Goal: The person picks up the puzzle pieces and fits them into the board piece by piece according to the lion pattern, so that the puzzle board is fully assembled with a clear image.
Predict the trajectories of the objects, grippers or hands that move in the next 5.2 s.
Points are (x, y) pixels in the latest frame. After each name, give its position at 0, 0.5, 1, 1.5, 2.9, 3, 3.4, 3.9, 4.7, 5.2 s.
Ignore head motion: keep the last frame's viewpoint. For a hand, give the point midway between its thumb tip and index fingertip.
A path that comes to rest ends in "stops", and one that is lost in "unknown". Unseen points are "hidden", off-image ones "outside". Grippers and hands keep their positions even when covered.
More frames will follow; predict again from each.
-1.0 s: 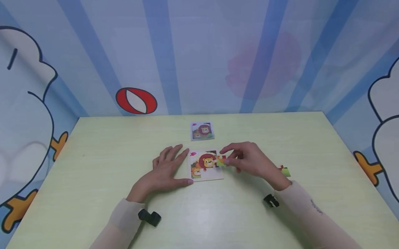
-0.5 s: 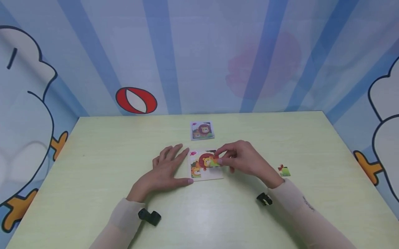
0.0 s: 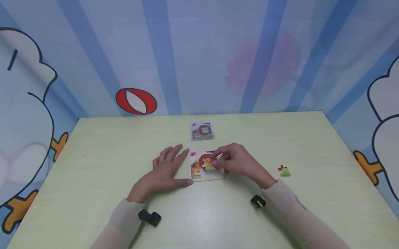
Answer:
yellow and green puzzle piece: (209, 165) (206, 171) stops
right hand: (210, 160) (206, 166) (205, 167) (205, 168) (217, 159) (220, 158) (228, 159) (241, 160) (268, 163) (276, 166)

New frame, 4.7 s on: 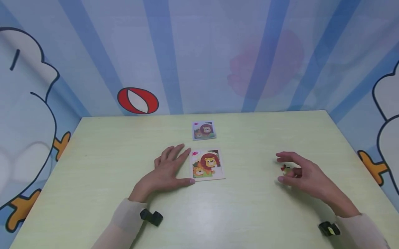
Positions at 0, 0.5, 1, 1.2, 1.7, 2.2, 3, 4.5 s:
green and red puzzle piece: (287, 170) (287, 170) (287, 170) (287, 170) (288, 170) (272, 165) (234, 161) (217, 170)
right hand: (271, 162) (279, 166) (278, 169) (277, 168) (279, 168) (263, 161) (230, 158) (214, 163)

